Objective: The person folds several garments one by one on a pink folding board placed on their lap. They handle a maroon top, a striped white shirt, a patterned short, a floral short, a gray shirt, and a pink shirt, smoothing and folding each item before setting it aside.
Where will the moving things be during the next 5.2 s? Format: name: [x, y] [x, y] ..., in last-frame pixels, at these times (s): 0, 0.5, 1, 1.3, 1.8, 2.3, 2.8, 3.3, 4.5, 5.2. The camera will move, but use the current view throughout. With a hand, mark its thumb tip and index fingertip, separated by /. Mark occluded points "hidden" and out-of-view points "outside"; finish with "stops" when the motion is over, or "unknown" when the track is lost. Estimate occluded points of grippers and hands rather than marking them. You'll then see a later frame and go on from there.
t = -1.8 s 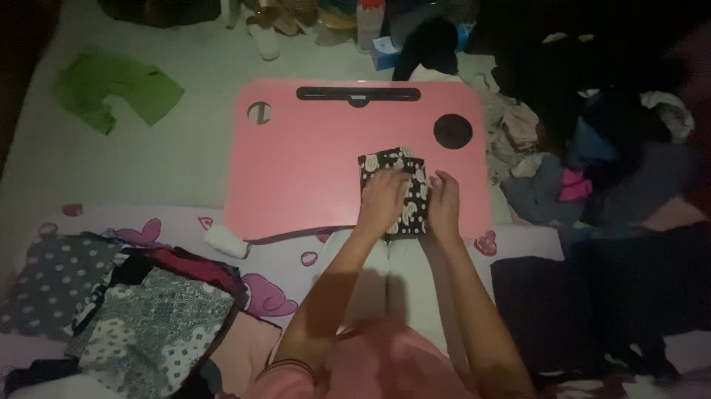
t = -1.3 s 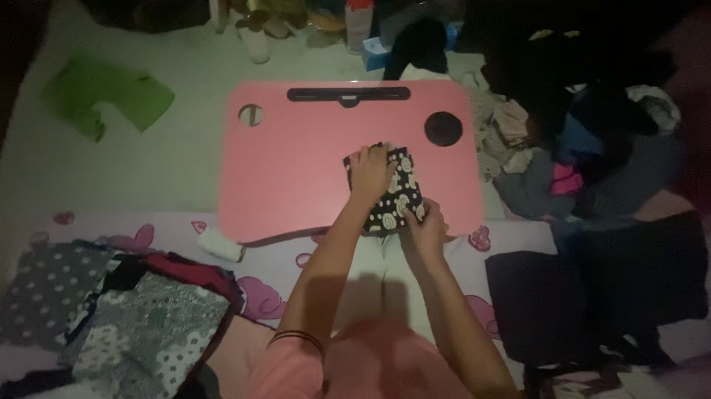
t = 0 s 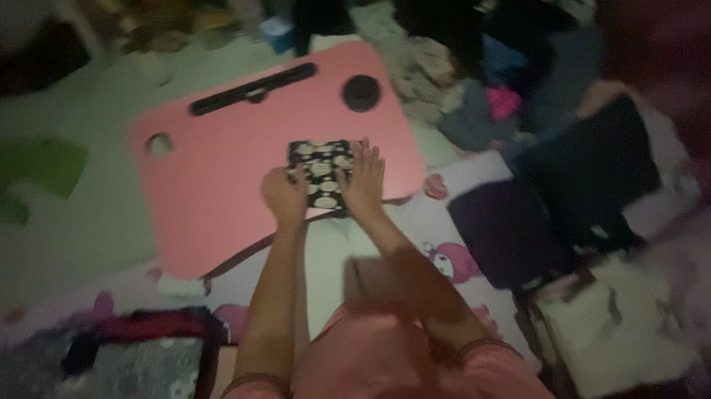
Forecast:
black patterned shorts: [321, 173] [413, 199] [509, 251] [511, 249] [531, 252] stops
orange floral shorts: [452, 100] [452, 100] [452, 100] [452, 100] [452, 100] [482, 102] [490, 114] [483, 139] [350, 203] [423, 230]
gray shorts: [471, 120] [471, 120] [471, 120] [471, 120] [471, 120] [471, 120] [472, 141] [466, 189] [446, 253] [446, 253]
hot pink garment: [503, 102] [503, 102] [503, 102] [503, 102] [503, 102] [503, 102] [503, 102] [521, 102] [510, 178] [510, 178]
left hand: [300, 169]/[290, 176] [401, 195]/[389, 185] [470, 258]/[492, 244] [466, 246]/[487, 232] [456, 159]/[459, 147] [468, 149]/[461, 142] [470, 149]/[459, 144] [463, 133]/[450, 137] [318, 133]/[327, 119] [408, 224]/[409, 222]
right hand: [339, 171]/[357, 145] [420, 211]/[443, 202] [499, 264]/[535, 263] [495, 261]/[521, 250] [478, 171]/[501, 157] [470, 109]/[497, 98] [486, 131]/[499, 114] [484, 172]/[506, 145] [412, 228]/[421, 194] [430, 220]/[438, 202]

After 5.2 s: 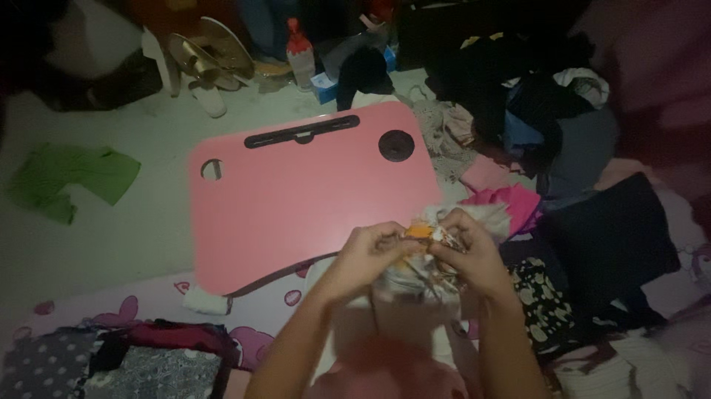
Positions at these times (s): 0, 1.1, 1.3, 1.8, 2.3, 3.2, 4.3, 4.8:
orange floral shorts: [428, 253] [347, 255] [351, 276] [354, 195] [385, 261] [373, 200] [374, 227] [356, 324]
left hand: [414, 245]/[416, 245] [279, 181]/[331, 181] [327, 252]/[344, 251] [290, 203]/[300, 205] [278, 237]/[271, 234] [239, 181]/[222, 177] [222, 254]/[217, 237] [165, 262]/[174, 244]
right hand: [434, 247]/[442, 232] [388, 279]/[382, 279] [417, 247]/[412, 249] [464, 203]/[461, 185] [525, 159]/[539, 172] [523, 115]/[541, 98] [528, 179]/[536, 161] [537, 188]/[546, 174]

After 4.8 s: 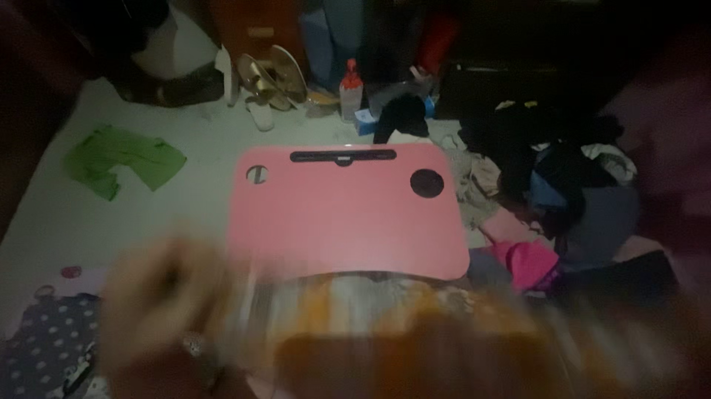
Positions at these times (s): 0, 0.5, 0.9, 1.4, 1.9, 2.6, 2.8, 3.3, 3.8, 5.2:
orange floral shorts: [405, 332] [408, 212] [418, 247] [395, 272] [409, 228] [376, 250] [377, 244] [401, 246] [426, 236] [367, 217]
left hand: [240, 248]/[247, 234] [403, 199]/[387, 187] [284, 206]/[267, 200] [351, 174]/[342, 175] [412, 218]/[401, 197] [367, 207]/[364, 194] [352, 195]/[349, 182] [331, 216]/[328, 206] [385, 162]/[395, 147] [320, 227]/[310, 221]
right hand: [572, 244]/[581, 233] [424, 211]/[435, 207] [552, 218]/[553, 215] [476, 191]/[487, 191] [434, 244]/[440, 213] [407, 263]/[414, 241] [408, 272]/[421, 246] [454, 260]/[467, 236] [476, 190]/[473, 163] [411, 249]/[427, 238]

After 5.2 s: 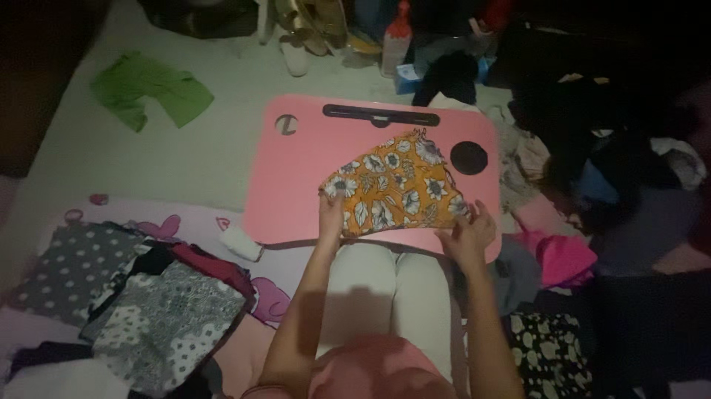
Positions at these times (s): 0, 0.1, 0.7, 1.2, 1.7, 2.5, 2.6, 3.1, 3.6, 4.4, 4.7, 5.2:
orange floral shorts: [394, 188] [391, 192] [403, 206] [406, 197] [396, 196] [413, 191] [415, 188] [419, 204] [537, 290] [575, 365] [569, 370] [569, 370]
gray shorts: [511, 277] [511, 277] [511, 277] [511, 277] [511, 277] [511, 277] [511, 277] [511, 277] [511, 277] [529, 289] [537, 286] [590, 152]
left hand: [343, 193]/[333, 185] [344, 192]/[323, 181] [337, 153]/[325, 125] [350, 187]/[336, 169] [344, 195]/[333, 210] [406, 177]/[387, 162] [432, 180]/[417, 166] [425, 180]/[411, 164] [526, 247]/[519, 245] [501, 271]/[510, 255] [544, 260]/[541, 244] [465, 180]/[468, 161]
right hand: [437, 228]/[456, 218] [441, 231]/[453, 223] [485, 214]/[494, 190] [456, 252]/[459, 240] [444, 229]/[449, 215] [437, 203]/[444, 204] [450, 200]/[451, 199] [430, 220]/[449, 216] [565, 308]/[586, 312] [555, 344]/[580, 343] [526, 283]/[517, 280] [582, 169]/[572, 168]

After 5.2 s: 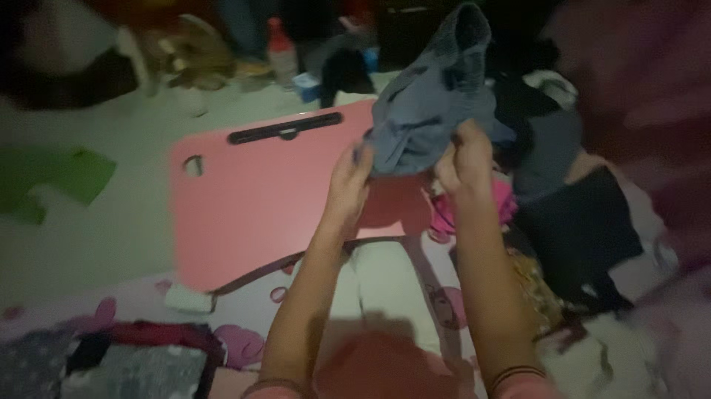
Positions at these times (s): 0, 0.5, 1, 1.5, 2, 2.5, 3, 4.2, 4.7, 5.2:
gray shorts: [428, 105] [323, 207] [334, 226] [357, 251] [317, 151] [339, 230] [269, 310] [329, 163] [316, 174] [318, 230]
left hand: [369, 162]/[368, 144] [323, 191]/[303, 187] [288, 169]/[323, 166] [244, 173]/[298, 169] [324, 218]/[293, 190] [279, 228]/[258, 218] [292, 242]/[287, 240] [300, 228]/[270, 217] [259, 211]/[256, 191] [220, 117]/[229, 100]
right hand: [460, 123]/[452, 125] [371, 203]/[357, 177] [357, 209]/[349, 191] [376, 239]/[371, 234] [425, 225]/[432, 208] [456, 182]/[457, 179] [396, 252]/[379, 239] [371, 224]/[371, 206] [437, 182]/[428, 177] [435, 92]/[417, 82]

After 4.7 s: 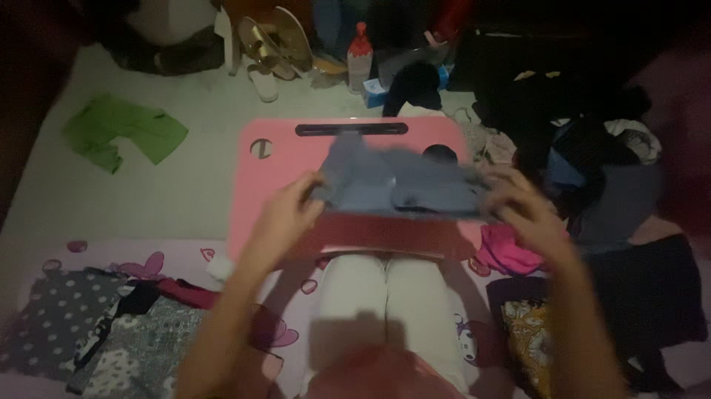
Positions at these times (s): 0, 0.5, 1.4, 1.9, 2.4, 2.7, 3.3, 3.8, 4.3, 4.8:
gray shorts: [398, 186] [397, 232] [389, 172] [387, 177] [388, 172] [389, 174] [388, 174] [389, 177] stops
left hand: [318, 205]/[318, 185] [308, 112]/[319, 97] [369, 241]/[370, 222] [381, 233]/[377, 225] [384, 214]/[382, 209] [388, 217]/[384, 213] [387, 222]/[386, 219] [386, 224]/[384, 220] [385, 225]/[384, 219] [380, 224]/[380, 220]
right hand: [498, 211]/[490, 204] [521, 121]/[502, 107] [409, 238]/[412, 222] [398, 241]/[396, 227] [396, 244]/[392, 233] [389, 245]/[393, 233] [382, 247]/[386, 229] [386, 228]/[387, 221] [388, 225]/[391, 221] [383, 238]/[387, 226]

